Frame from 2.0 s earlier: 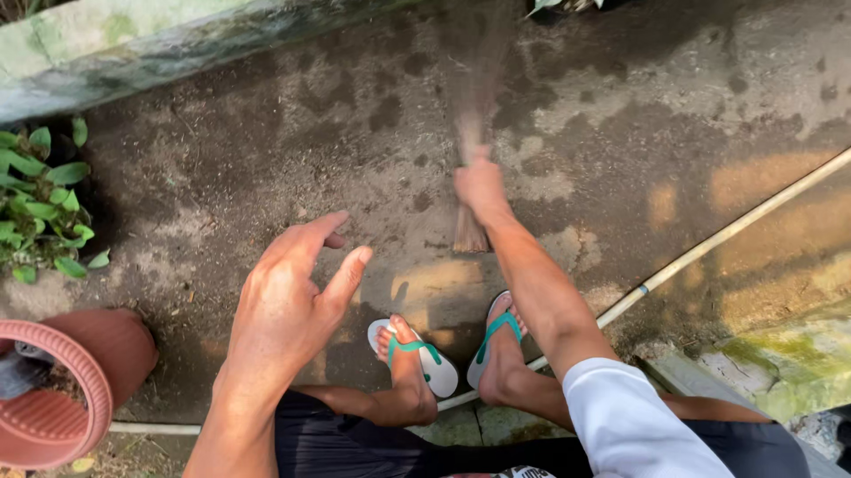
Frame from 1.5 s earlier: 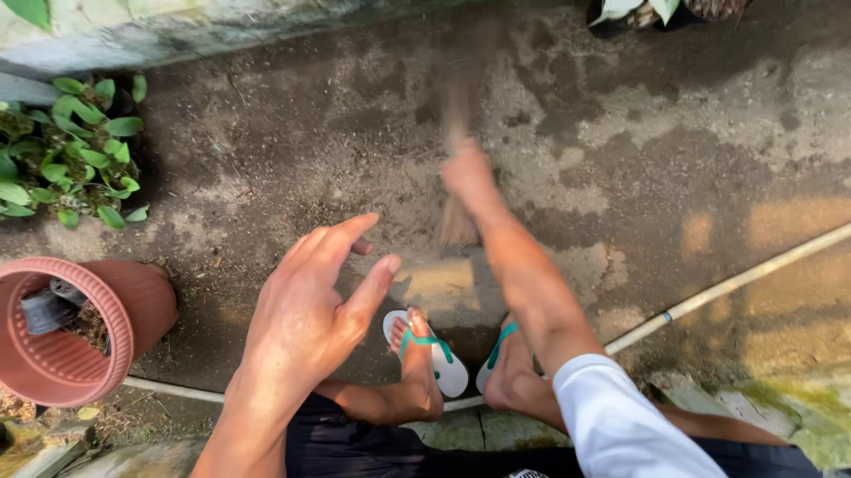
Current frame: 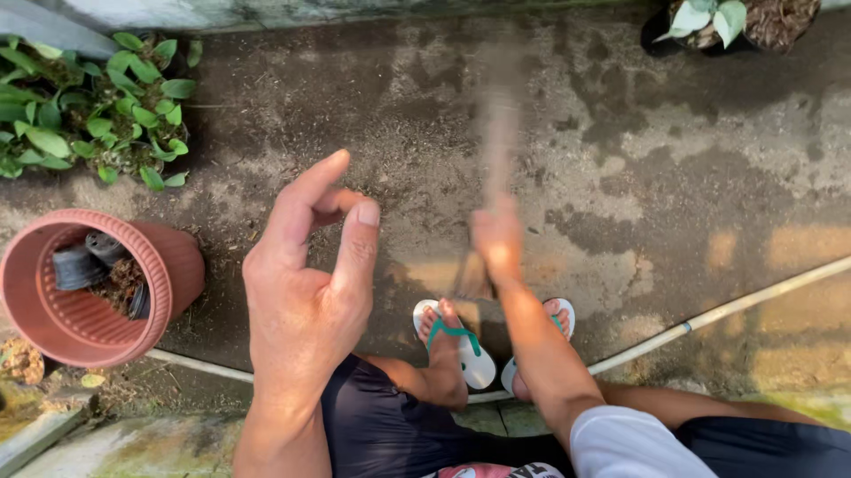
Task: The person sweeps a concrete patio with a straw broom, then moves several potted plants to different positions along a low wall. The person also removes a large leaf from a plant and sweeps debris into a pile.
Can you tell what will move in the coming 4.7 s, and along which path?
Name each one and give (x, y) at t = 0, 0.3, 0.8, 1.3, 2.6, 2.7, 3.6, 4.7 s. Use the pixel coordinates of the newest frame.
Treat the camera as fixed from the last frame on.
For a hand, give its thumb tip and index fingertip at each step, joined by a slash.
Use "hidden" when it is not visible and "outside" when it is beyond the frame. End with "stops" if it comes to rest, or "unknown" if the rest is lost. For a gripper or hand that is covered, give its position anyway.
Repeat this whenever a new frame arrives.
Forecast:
straw broom with green binding: (497, 199) (497, 205) (496, 213) (504, 217) (356, 171) (319, 206) (381, 161) (306, 207)
left hand: (369, 208)/(337, 157) (434, 190)/(409, 136) (463, 201)/(440, 152) (500, 212)/(482, 158) (263, 386)/(236, 381) (280, 415)/(251, 410) (268, 428)/(255, 431) (270, 434)/(255, 435)
right hand: (481, 211)/(496, 195) (411, 237)/(406, 234) (498, 230)/(504, 227) (485, 227)/(494, 227) (354, 192)/(359, 183) (327, 225)/(332, 206) (361, 170)/(374, 168) (304, 223)/(312, 218)

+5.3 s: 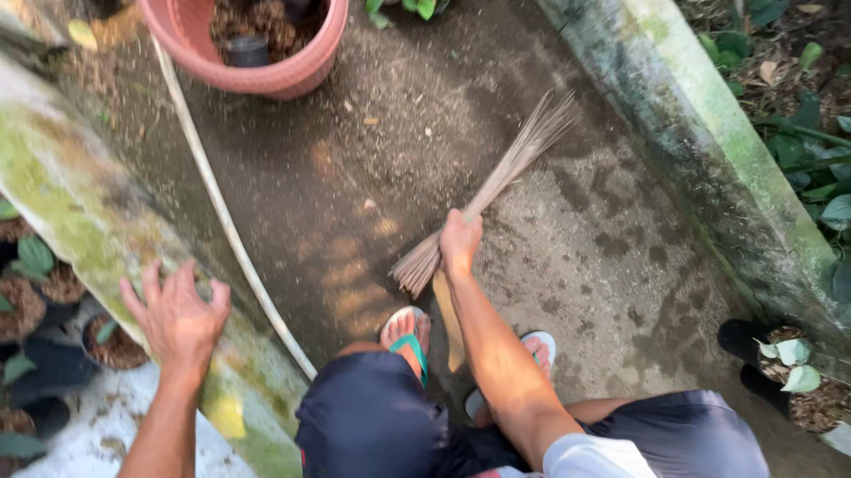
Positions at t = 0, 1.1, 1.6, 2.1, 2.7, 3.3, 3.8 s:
straw broom with green binding: (476, 208) (561, 177) (502, 186) (449, 187) (432, 220) (445, 221) (519, 181)
large terracotta-colored plastic pot: (246, 37) (246, 37) (246, 37) (246, 37) (246, 37) (246, 37) (205, 29)
left hand: (216, 283)/(190, 266) (216, 302)/(195, 286) (214, 293)/(184, 271) (207, 298)/(177, 274) (208, 302)/(176, 278) (207, 319)/(169, 292) (177, 70)/(186, 87)
right hand: (455, 210)/(459, 214) (558, 192)/(587, 189) (505, 214)/(517, 206) (435, 218)/(458, 201) (416, 240)/(444, 226) (440, 248)/(457, 233) (515, 204)/(535, 199)

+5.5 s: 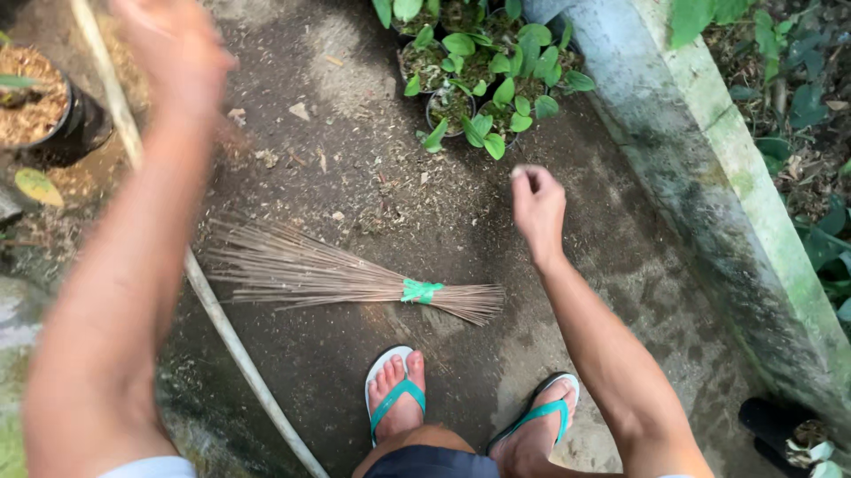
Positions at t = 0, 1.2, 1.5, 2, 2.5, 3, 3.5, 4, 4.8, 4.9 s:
small potted plant with rounded leaves: (503, 122) (513, 154) (593, 226) (721, 377) (719, 377) (712, 386) stops
small potted plant with two long leaves: (451, 110) (440, 121) (523, 190) (648, 300) (678, 323) (686, 343) (693, 358) (715, 363) stops
right hand: (513, 174)/(512, 173) (538, 161)/(526, 162) (622, 244)/(607, 244) (723, 393)/(711, 391) (724, 391)/(716, 385) (686, 374)/(681, 364) (687, 370)/(677, 363) (711, 374)/(704, 374) (673, 384)/(664, 375) (670, 383)/(661, 374)

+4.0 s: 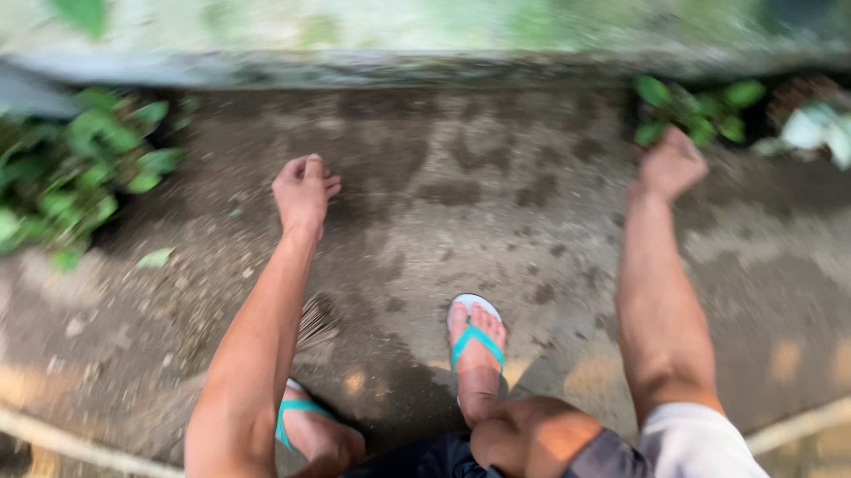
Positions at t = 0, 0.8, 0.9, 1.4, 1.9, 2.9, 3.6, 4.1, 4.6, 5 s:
small potted plant with three broad leaves: hidden (139, 167) (142, 164) (163, 168) (436, 171) (614, 117) (622, 106) stops
small leafy plant in black pot: hidden (133, 115) (133, 115) (133, 115) (133, 115) (133, 115) (129, 105) (378, 149) (506, 175) (543, 122)
left hand: (318, 155)/(323, 158) (109, 194)/(127, 185) (112, 189)/(131, 182) (138, 188)/(162, 185) (393, 176)/(398, 174) (231, 142)/(240, 144) (143, 123)/(148, 118) (357, 164)/(361, 138) (480, 181)/(478, 157) (481, 155)/(459, 131)
right hand: (674, 127)/(659, 138) (604, 197)/(594, 191) (601, 197)/(590, 193) (548, 194)/(540, 191) (457, 184)/(452, 181) (611, 130)/(596, 128) (576, 192)/(568, 192) (462, 189)/(459, 175) (522, 187)/(514, 173) (554, 143)/(545, 132)

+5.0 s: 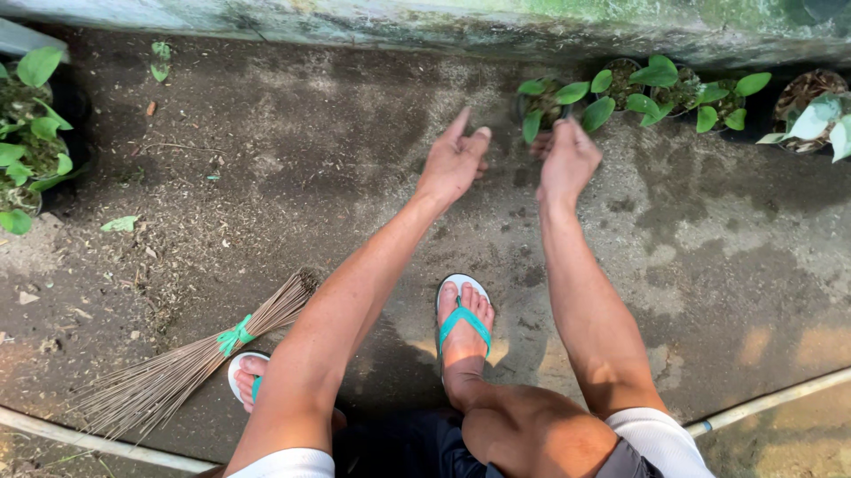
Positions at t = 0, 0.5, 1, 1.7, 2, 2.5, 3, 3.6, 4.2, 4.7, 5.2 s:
small leafy plant in black pot: (545, 102) (558, 79) stops
small mossy potted plant with little leaves: (16, 204) (16, 204) (16, 204) (16, 204) (17, 205) (46, 216) (398, 167) (592, 190) (487, 121) (474, 83) (474, 83)
left hand: (485, 133)/(460, 107) (203, 118)/(211, 115) (65, 163)/(78, 162) (9, 226)/(30, 219) (19, 222)/(30, 219) (37, 238)/(48, 243) (372, 176)/(373, 179) (495, 196)/(476, 163) (311, 146)/(311, 143) (123, 174)/(131, 171) (27, 188)/(32, 180)
right hand: (559, 124)/(550, 112) (568, 124)/(554, 132) (505, 165)/(499, 165) (479, 174)/(474, 174) (473, 178)/(467, 175) (439, 181)/(433, 176) (429, 181)/(422, 169) (603, 205)/(595, 192) (511, 129)/(499, 132) (507, 118)/(493, 124) (480, 163)/(471, 160)

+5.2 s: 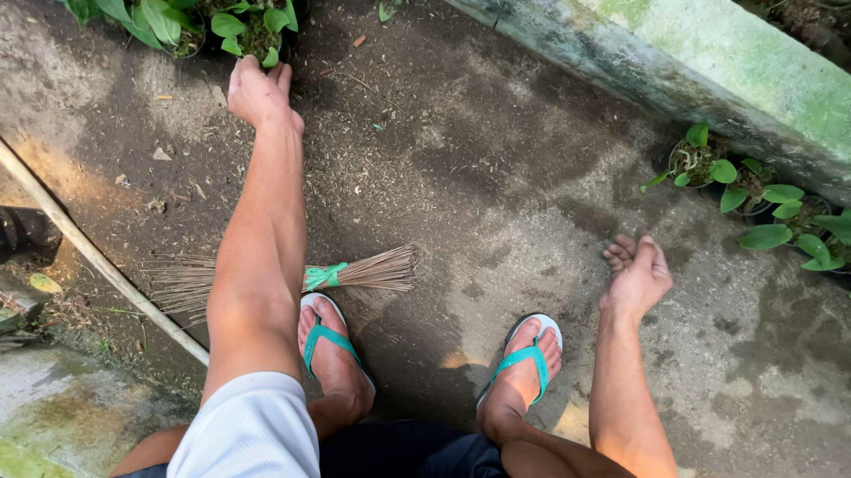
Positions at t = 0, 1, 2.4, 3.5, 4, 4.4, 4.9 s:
small potted plant with bright green leaves: (253, 35) (563, 220) (833, 323) stops
small potted plant with oval leaves: hidden (379, 32) (379, 32) outside (686, 191) (637, 256) (564, 223)
left hand: (249, 61)/(249, 53) (544, 210)/(553, 199) (366, 87)/(369, 86) (279, 17)/(288, 17) (525, 168)/(527, 162) (569, 236)/(566, 234) (384, 79)/(391, 79)
right hand: (648, 239)/(638, 231) (585, 229)/(583, 215) (815, 348)/(803, 332) (682, 295)/(674, 288) (556, 235)/(554, 219) (596, 262)/(585, 258) (570, 241)/(556, 246)

